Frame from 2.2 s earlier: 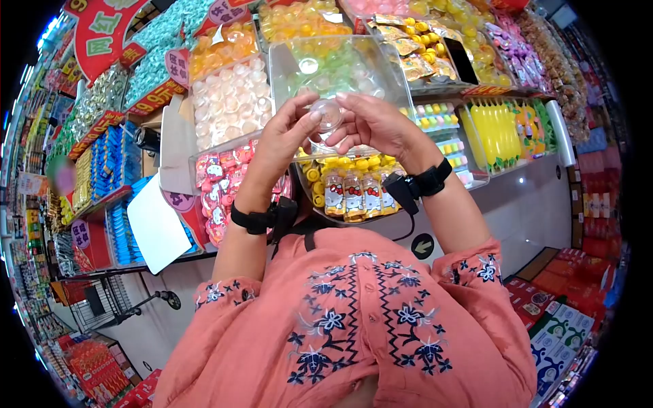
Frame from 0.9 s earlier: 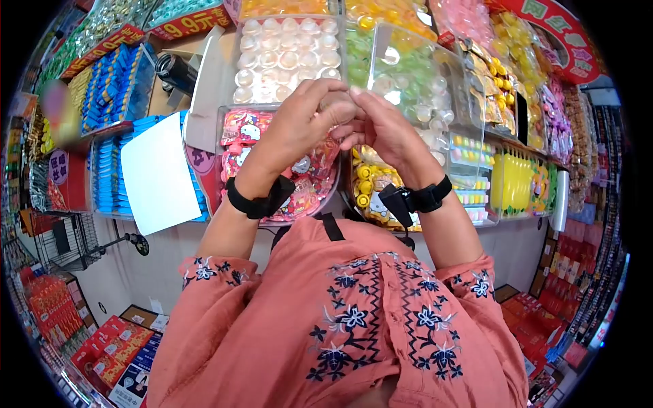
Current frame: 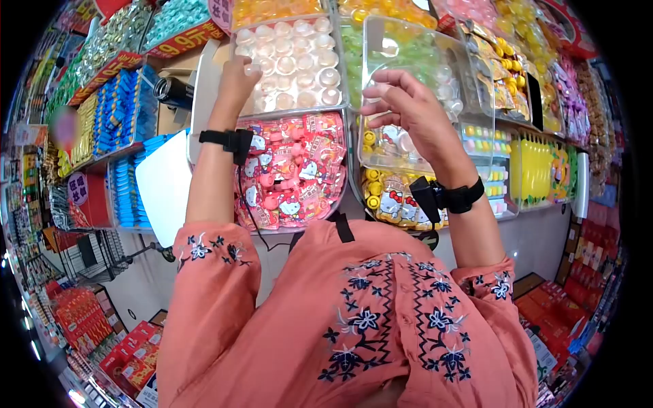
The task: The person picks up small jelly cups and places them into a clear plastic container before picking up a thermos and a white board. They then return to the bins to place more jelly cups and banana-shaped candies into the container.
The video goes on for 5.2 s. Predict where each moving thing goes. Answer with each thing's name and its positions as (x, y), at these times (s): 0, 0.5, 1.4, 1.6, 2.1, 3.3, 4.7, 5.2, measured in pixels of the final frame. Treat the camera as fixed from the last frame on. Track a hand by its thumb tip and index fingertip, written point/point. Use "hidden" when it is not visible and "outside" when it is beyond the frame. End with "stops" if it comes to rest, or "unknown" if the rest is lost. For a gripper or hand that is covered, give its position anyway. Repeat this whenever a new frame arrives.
small clear jelly cup: hidden hidden hidden hidden hidden (403, 124) (263, 94) (264, 95)
left hand: (259, 70)/(250, 58) (268, 80)/(265, 72) (299, 73)/(301, 69) (332, 103)/(334, 99) (341, 121)/(344, 115) (389, 143)/(388, 130) (264, 94)/(257, 87) (268, 102)/(260, 94)
right hand: (382, 87)/(375, 79) (396, 95)/(386, 91) (470, 54)/(462, 49) (435, 90)/(437, 87) (422, 108)/(425, 100) (421, 111)/(397, 108) (406, 113)/(385, 116) (414, 122)/(394, 123)

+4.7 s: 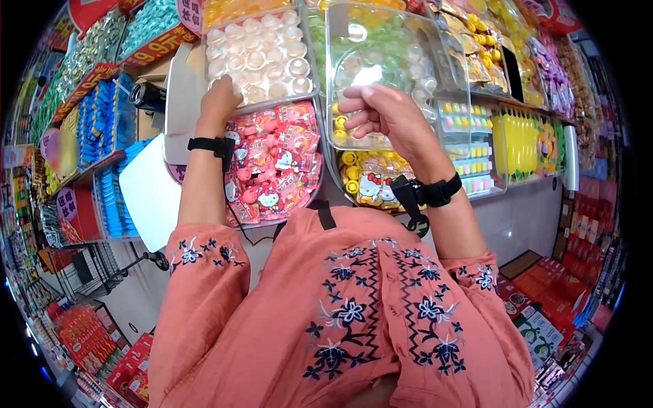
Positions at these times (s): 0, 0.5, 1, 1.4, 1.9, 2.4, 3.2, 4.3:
small clear jelly cup: hidden hidden hidden hidden hidden (372, 39) (339, 85) (247, 60)
left hand: (235, 90)/(228, 84) (240, 97)/(232, 91) (270, 65)/(270, 62) (352, 99)/(356, 94) (316, 122)/(322, 114) (315, 80)/(317, 69) (350, 107)/(323, 69) (257, 68)/(236, 49)
right hand: (369, 88)/(350, 94) (379, 97)/(360, 101) (445, 83)/(437, 73) (391, 51)/(387, 41) (350, 68)/(351, 55) (377, 30)/(366, 32) (361, 81)/(342, 75) (365, 82)/(349, 84)

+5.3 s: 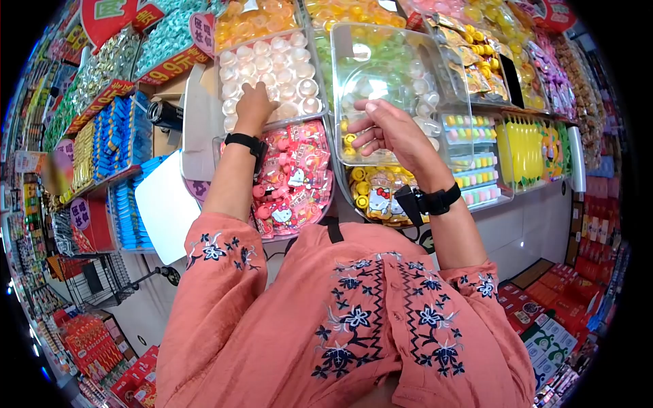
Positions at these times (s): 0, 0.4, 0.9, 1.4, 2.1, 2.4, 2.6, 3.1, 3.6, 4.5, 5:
small clear jelly cup: hidden hidden hidden hidden (362, 69) (357, 81) (352, 94) (346, 98) (340, 103) (352, 109) (354, 115)
left hand: (277, 104)/(262, 89) (275, 103)/(259, 89) (313, 88)/(315, 103) (367, 140)/(367, 150) (325, 100)/(328, 100) (332, 87)/(334, 83) (328, 92)/(331, 88) (323, 94)/(326, 92) (325, 85)/(326, 84) (332, 104)/(333, 109) (338, 116)/(334, 125)
right hand: (371, 105)/(356, 110) (372, 107)/(357, 113) (437, 61)/(421, 49) (359, 84)/(361, 72) (370, 59)/(358, 59) (374, 72)/(356, 66) (369, 84)/(353, 78) (367, 87)/(351, 83) (351, 109)/(343, 91) (359, 89)/(346, 93) (361, 90)/(351, 109)

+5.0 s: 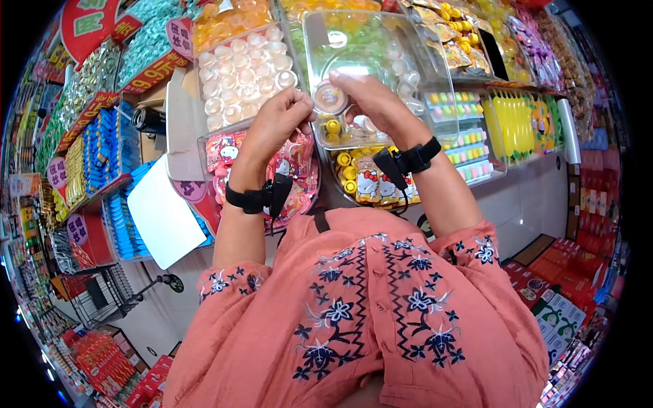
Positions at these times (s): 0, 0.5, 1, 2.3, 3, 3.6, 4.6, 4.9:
small clear jelly cup: (330, 98) (326, 98) (269, 80) (235, 63) hidden hidden hidden hidden
left hand: (312, 100)/(311, 110) (315, 101)/(307, 94) (284, 86)/(263, 63) (244, 67)/(224, 64) (279, 74)/(286, 72) (287, 101)/(293, 99) (289, 81)/(293, 73) (283, 83)/(285, 72)
right hand: (333, 72)/(326, 93) (330, 71)/(324, 91) (330, 65)/(322, 80) (360, 79)/(349, 89) (335, 86)/(335, 70) (321, 91)/(332, 87) (308, 88)/(298, 50) (304, 93)/(296, 50)

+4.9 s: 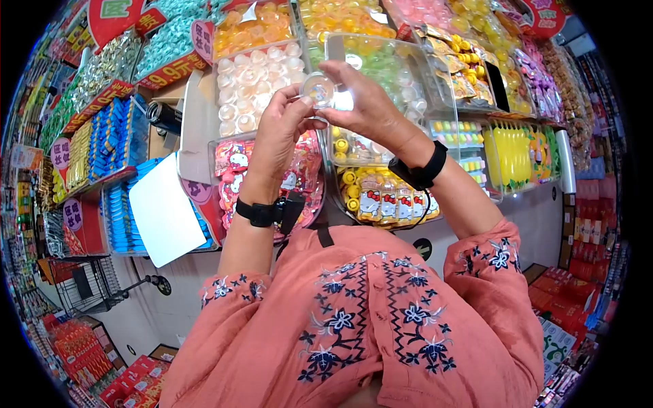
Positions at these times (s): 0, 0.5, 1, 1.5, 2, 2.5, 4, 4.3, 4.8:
small clear jelly cup: (317, 91) (313, 103) (239, 76) (250, 86) (252, 88) hidden hidden hidden hidden
small clear jelly cup: hidden hidden hidden hidden hidden hidden (379, 113) (362, 98) (345, 102)
left hand: (307, 98)/(308, 87) (325, 110)/(309, 88) (255, 75)/(232, 67) (257, 90)/(239, 81) (261, 92)/(242, 84) (232, 59)/(228, 62) (341, 106)/(337, 98) (365, 109)/(354, 90) (341, 107)/(340, 91)
right hand: (325, 109)/(323, 68) (323, 119)/(313, 81) (340, 98)/(340, 68) (349, 105)/(350, 79) (350, 107)/(350, 84) (386, 68)/(382, 60) (370, 108)/(374, 103) (365, 89)/(362, 87) (363, 92)/(354, 91)

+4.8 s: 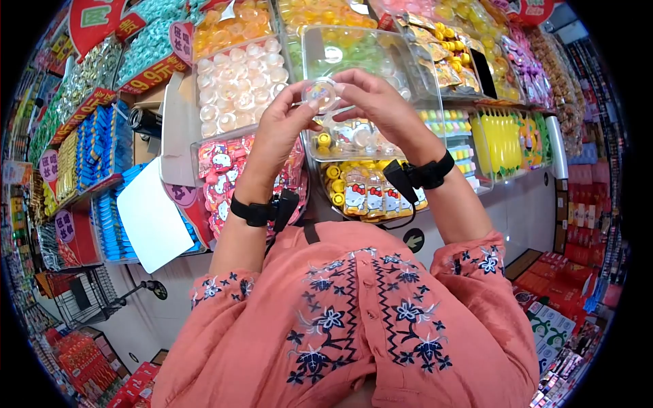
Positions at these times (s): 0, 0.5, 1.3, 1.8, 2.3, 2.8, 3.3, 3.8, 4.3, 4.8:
small clear jelly cup: (321, 96) (316, 94) (314, 97) (253, 50) (262, 56) (264, 64) hidden hidden hidden hidden
small clear jelly cup: hidden hidden hidden hidden hidden hidden hidden hidden (379, 57) (340, 84)
left hand: (317, 101)/(316, 84) (308, 101)/(310, 85) (322, 107)/(312, 76) (261, 53)/(245, 35) (267, 63)/(259, 47) (268, 74)/(264, 54) (270, 43)/(256, 27) (310, 100)/(307, 85) (307, 104)/(302, 92) (337, 106)/(318, 70)
right hand: (339, 85)/(330, 84) (335, 83)/(325, 84) (328, 87)/(324, 89) (339, 78)/(332, 84) (351, 85)/(344, 88) (356, 90)/(349, 91) (396, 57)/(390, 57) (381, 67)/(382, 58) (369, 58)/(372, 49) (360, 73)/(333, 80)

